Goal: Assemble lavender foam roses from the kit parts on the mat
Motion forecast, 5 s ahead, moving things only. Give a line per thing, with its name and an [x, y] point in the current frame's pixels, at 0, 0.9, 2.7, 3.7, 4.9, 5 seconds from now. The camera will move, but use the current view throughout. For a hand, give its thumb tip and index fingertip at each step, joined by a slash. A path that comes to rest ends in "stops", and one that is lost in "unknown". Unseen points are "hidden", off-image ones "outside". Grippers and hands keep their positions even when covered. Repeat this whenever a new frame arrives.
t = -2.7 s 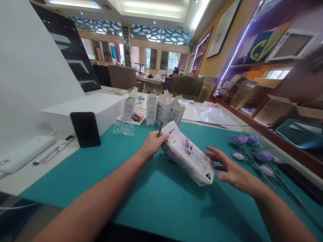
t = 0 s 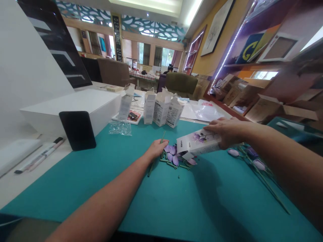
white box with purple rose picture: [198, 143] [203, 142] [222, 121] hidden [132, 114] [132, 114]
long green stem: [156, 155] [155, 153] [145, 147] [123, 156] [160, 150] [162, 149]
left hand: [168, 142]/[169, 143] [166, 140]/[168, 142] [162, 134]/[164, 140] [135, 141]/[139, 150] [174, 132]/[171, 141] [175, 133]/[173, 142]
right hand: [220, 144]/[202, 133] [228, 150]/[210, 134] [194, 144]/[194, 138] unknown

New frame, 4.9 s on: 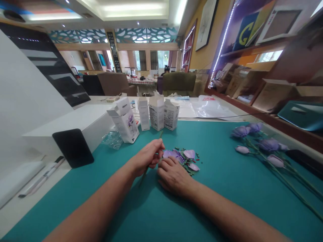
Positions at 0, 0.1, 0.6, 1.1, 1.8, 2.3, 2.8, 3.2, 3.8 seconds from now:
long green stem: [150, 160] [152, 159] [153, 159] [155, 162] [159, 170] [118, 160] [80, 176] [117, 167] [148, 162]
small lavender petal: hidden hidden hidden [69, 189] [98, 165] [98, 165] hidden hidden hidden
small lavender petal: hidden hidden hidden [85, 191] [134, 163] [134, 163] [134, 163] [137, 162] hidden
small lavender petal: hidden hidden hidden [93, 180] [148, 145] [148, 145] [148, 145] hidden hidden
small lavender petal: hidden hidden hidden [96, 184] [156, 157] [156, 157] [156, 157] hidden hidden
left hand: [164, 139]/[163, 149] [165, 140]/[165, 149] [169, 153]/[169, 158] [169, 158]/[169, 162] [175, 170]/[174, 173] [133, 156]/[132, 157] [102, 165]/[97, 166] [136, 162]/[132, 160] [162, 160]/[161, 155]
right hand: [158, 178]/[158, 174] [161, 174]/[161, 172] [192, 147]/[187, 147] [200, 156]/[198, 158] [199, 157]/[199, 160] [196, 156]/[196, 156] [159, 149]/[158, 148] [144, 148]/[144, 147] [183, 137]/[182, 140]

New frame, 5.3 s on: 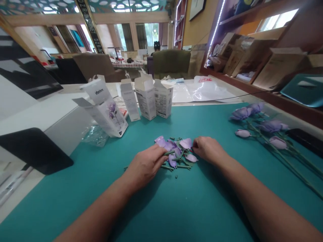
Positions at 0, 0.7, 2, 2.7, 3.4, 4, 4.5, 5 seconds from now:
long green stem: [149, 160] [147, 159] [147, 166] [141, 159] [141, 159] [144, 161] stops
tiny red connector pin: hidden [177, 149] [176, 157] [166, 145] [167, 146] [172, 153] stops
small green connector: hidden hidden hidden [195, 143] [195, 145] [177, 152] stops
left hand: [166, 156]/[167, 160] [169, 156]/[170, 156] [169, 159]/[171, 163] [160, 148]/[162, 152] [161, 150]/[163, 153] [166, 155]/[169, 156] [167, 157]/[172, 155] [168, 157]/[170, 157]
right hand: [196, 148]/[195, 151] [179, 152]/[179, 154] [176, 155]/[177, 159] [209, 125]/[206, 127] [198, 143]/[196, 145] [179, 152]/[176, 152] stops

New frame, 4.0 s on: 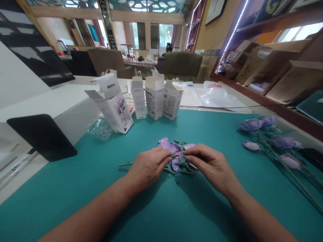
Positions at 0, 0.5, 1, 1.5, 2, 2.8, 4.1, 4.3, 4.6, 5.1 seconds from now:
long green stem: [147, 161] [147, 162] [146, 162] [147, 162] [146, 163] [146, 164] [149, 167] [149, 167] [152, 161] [158, 170]
small green connector: [184, 157] [182, 158] [181, 158] [182, 158] [181, 159] [180, 160] [178, 162] [178, 163] [185, 154] [188, 150]
left hand: [171, 158]/[174, 159] [172, 160]/[176, 159] [173, 160]/[174, 160] [173, 160]/[173, 161] [173, 161]/[173, 162] [173, 162]/[174, 163] [175, 165]/[176, 167] [175, 165]/[177, 167] [166, 153]/[171, 157] [171, 165]/[173, 162]
right hand: [186, 157]/[182, 156] [184, 158]/[180, 157] [184, 158]/[181, 157] [184, 159]/[182, 157] [184, 159]/[182, 159] [183, 159]/[181, 159] [182, 163]/[179, 164] [182, 163]/[179, 163] [186, 154]/[184, 152] [191, 148]/[187, 145]

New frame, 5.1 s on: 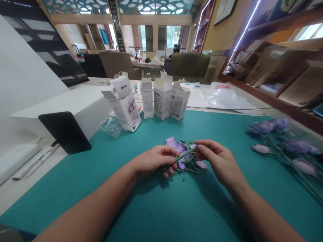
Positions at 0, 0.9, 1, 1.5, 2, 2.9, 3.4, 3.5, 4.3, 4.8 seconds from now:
long green stem: [166, 166] [158, 158] [158, 157] [155, 155] [153, 155] [144, 151] [140, 156] [143, 157] [144, 159] [145, 161]
left hand: [178, 162]/[180, 159] [174, 153]/[178, 155] [174, 153]/[177, 154] [175, 151]/[176, 153] [174, 151]/[175, 151] [164, 145]/[168, 143] [165, 153]/[164, 156] [166, 157]/[166, 159] [163, 157]/[169, 149] [164, 159]/[173, 153]
right hand: [198, 146]/[193, 144] [200, 143]/[197, 144] [203, 141]/[199, 143] [208, 146]/[206, 148] [205, 154]/[202, 156] [202, 149]/[199, 152] [189, 162]/[185, 163] [191, 162]/[188, 163] [201, 157]/[193, 156] [206, 147]/[196, 147]

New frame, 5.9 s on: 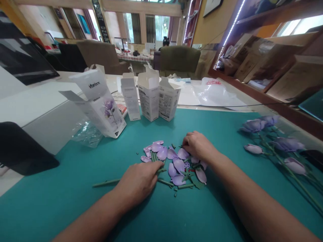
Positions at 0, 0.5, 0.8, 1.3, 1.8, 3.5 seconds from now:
long green stem: [131, 177] [130, 174] [130, 174] [134, 174] [137, 176] [117, 184]
small dark green piece: [182, 147] [176, 152] [172, 169] [166, 174] [169, 173] [170, 217]
left hand: [154, 175]/[164, 167] [162, 171]/[162, 166] [160, 167]/[160, 170] [162, 173]/[161, 176] [162, 176]/[161, 182] [155, 169]/[144, 181]
right hand: [186, 146]/[185, 149] [180, 154]/[176, 153] [171, 171]/[172, 169] [165, 183]/[168, 176] [168, 178]/[166, 178] [178, 225]/[168, 232]

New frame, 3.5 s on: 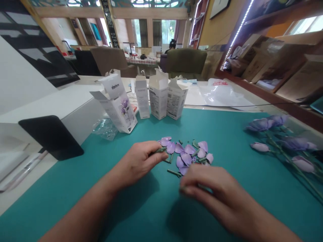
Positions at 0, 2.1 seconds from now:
long green stem: [137, 163] [133, 155]
left hand: [167, 154]/[158, 164] [159, 149]/[150, 157]

